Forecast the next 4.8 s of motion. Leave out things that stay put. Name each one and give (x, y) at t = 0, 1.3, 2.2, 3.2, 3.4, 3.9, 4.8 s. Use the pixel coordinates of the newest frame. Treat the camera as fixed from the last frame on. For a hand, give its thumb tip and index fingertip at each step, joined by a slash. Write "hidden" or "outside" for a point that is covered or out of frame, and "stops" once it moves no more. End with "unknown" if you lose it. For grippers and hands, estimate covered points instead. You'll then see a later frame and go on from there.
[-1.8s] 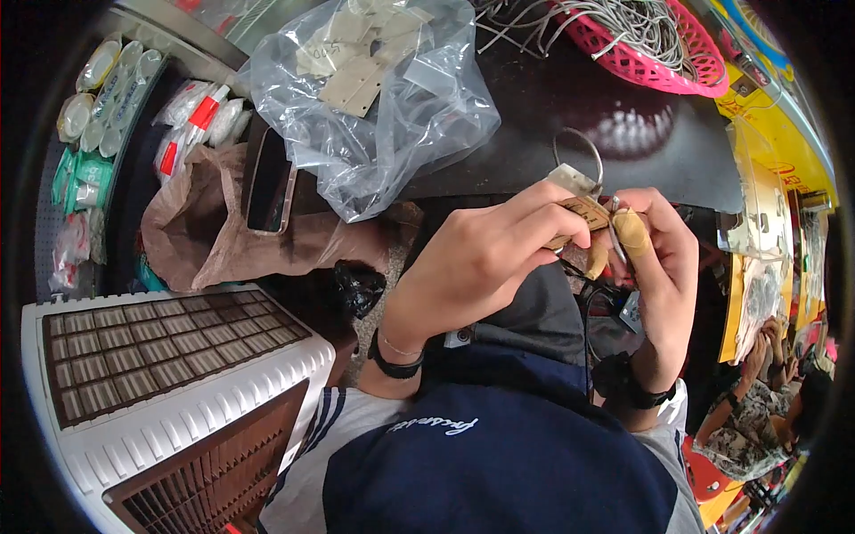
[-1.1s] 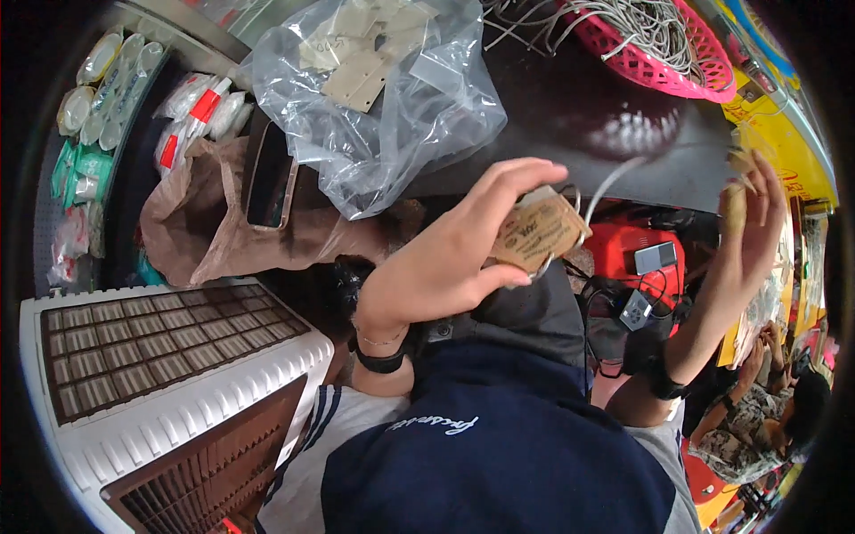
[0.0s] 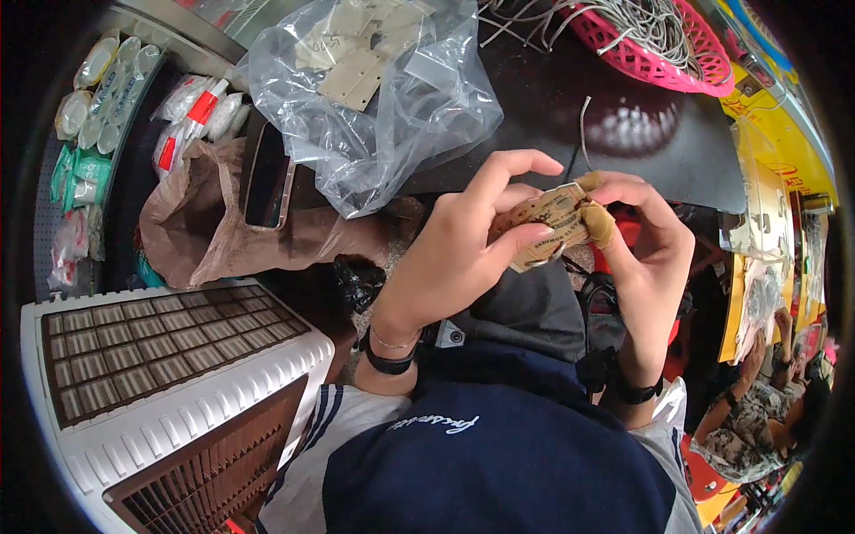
brown and beige layered hang tag: (548, 224) (548, 183) (552, 178) (557, 175) (557, 182) (545, 187) (548, 221)
grey cord: (585, 154) (599, 163) (594, 192) (610, 175) (611, 172) (595, 181) (606, 207)
left hand: (545, 240)/(546, 167) (551, 254)/(553, 162) (554, 251)/(554, 155) (557, 238)/(551, 157) (558, 243)/(556, 165) (550, 263)/(539, 165) (535, 293)/(551, 199)
right hand: (590, 215)/(595, 196) (636, 200)/(645, 164) (583, 231)/(585, 213) (602, 205)/(617, 193) (603, 204)/(618, 192) (607, 216)/(614, 180) (625, 209)/(620, 181)

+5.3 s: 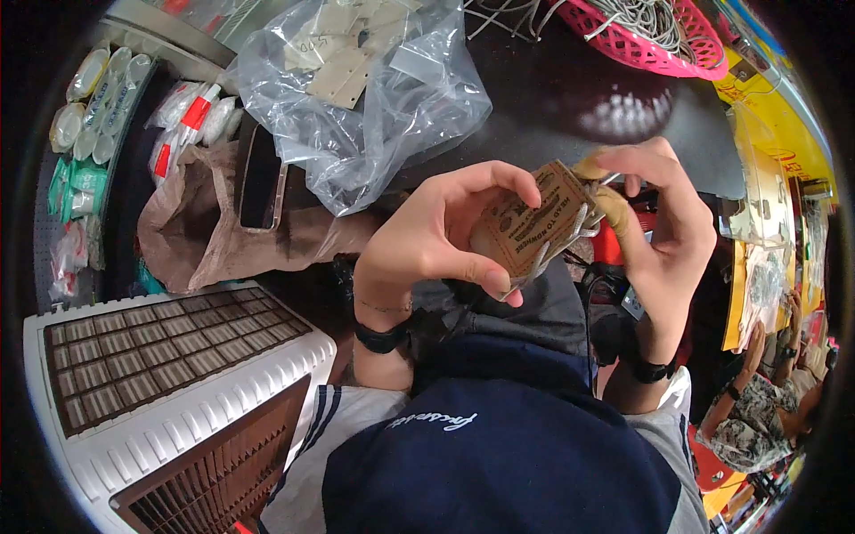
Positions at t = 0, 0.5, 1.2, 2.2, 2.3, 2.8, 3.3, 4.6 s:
brown and beige layered hang tag: (537, 222) (530, 207) (527, 209) (536, 241) (534, 242) (525, 247) (518, 252) (548, 270)
grey cord: (592, 203) (595, 178) (593, 169) (632, 181) (629, 176) (603, 190) (528, 230) (558, 212)
left hand: (515, 294)/(536, 197) (521, 274)/(531, 191) (530, 265)/(531, 182) (555, 260)/(578, 231) (556, 259)/(584, 224) (531, 231)/(555, 225) (520, 220)/(527, 205) (544, 222)/(535, 143)
right hand: (604, 201)/(610, 164) (628, 177)/(637, 180) (593, 193)/(579, 174) (703, 116)/(666, 113) (710, 114)/(674, 105) (678, 162)/(669, 138) (550, 252)/(549, 235) (573, 229)/(571, 214)

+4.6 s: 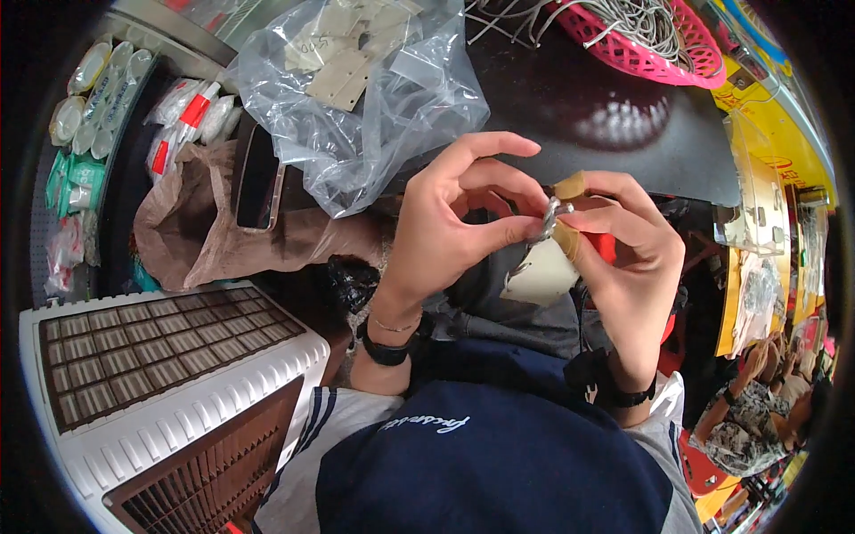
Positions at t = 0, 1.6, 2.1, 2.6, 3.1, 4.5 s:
brown and beige layered hang tag: (541, 274) (477, 310) (473, 343) (495, 285) (661, 231) hidden
grey cord: (552, 216) (484, 205) (434, 218) (449, 223) (672, 154) hidden
left hand: (538, 227)/(530, 149) (462, 154)/(435, 119) (385, 149)/(358, 140) (393, 156)/(355, 148) (430, 218)/(391, 172) (335, 173)/(333, 158)
right hand: (566, 233)/(565, 219) (514, 298)/(484, 217) (513, 324)/(469, 227) (495, 289)/(474, 200) (682, 239)/(689, 208) (682, 56)/(681, 50)

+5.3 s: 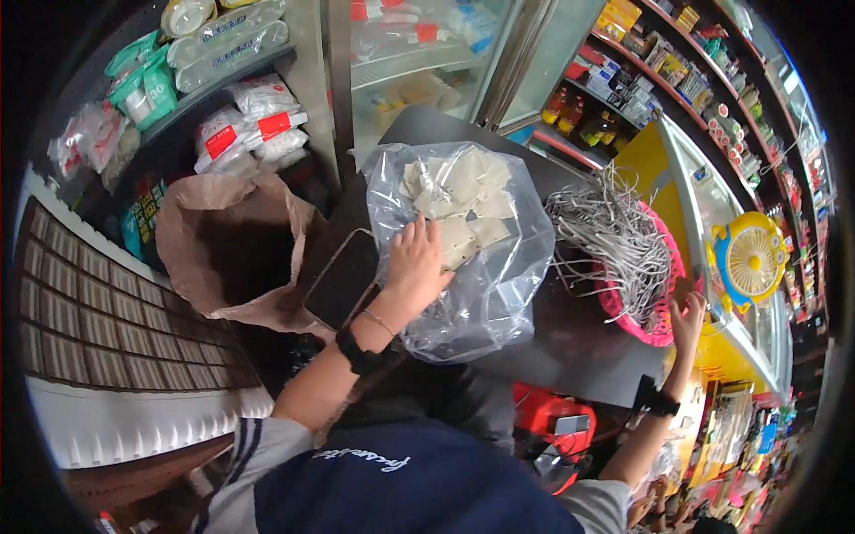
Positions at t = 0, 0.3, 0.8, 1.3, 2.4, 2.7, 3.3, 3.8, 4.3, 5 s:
beige punched card: (452, 242) (453, 237) (500, 240) (540, 306) (513, 327) (510, 346) (501, 363) (495, 356) (525, 331) (537, 331)
brown printed tag: (684, 294) (680, 299) (566, 318) (535, 353) (552, 361) (541, 368) (515, 369) (506, 357) (539, 334) (544, 337)
left hand: (445, 260)/(431, 221) (444, 259)/(437, 227) (475, 271)/(472, 212) (525, 347)/(534, 276) (510, 287)/(529, 325) (519, 311)/(525, 344) (528, 324)/(540, 355) (512, 312)/(512, 342) (529, 365)/(535, 290) (541, 368)/(547, 299)
right hand: (671, 301)/(683, 290) (675, 317)/(684, 309) (582, 330)/(586, 324) (549, 342)/(550, 331) (563, 369)/(583, 350) (553, 370)/(564, 357) (526, 370)/(525, 351) (510, 392)/(516, 350) (529, 377)/(548, 326) (534, 381)/(552, 337)

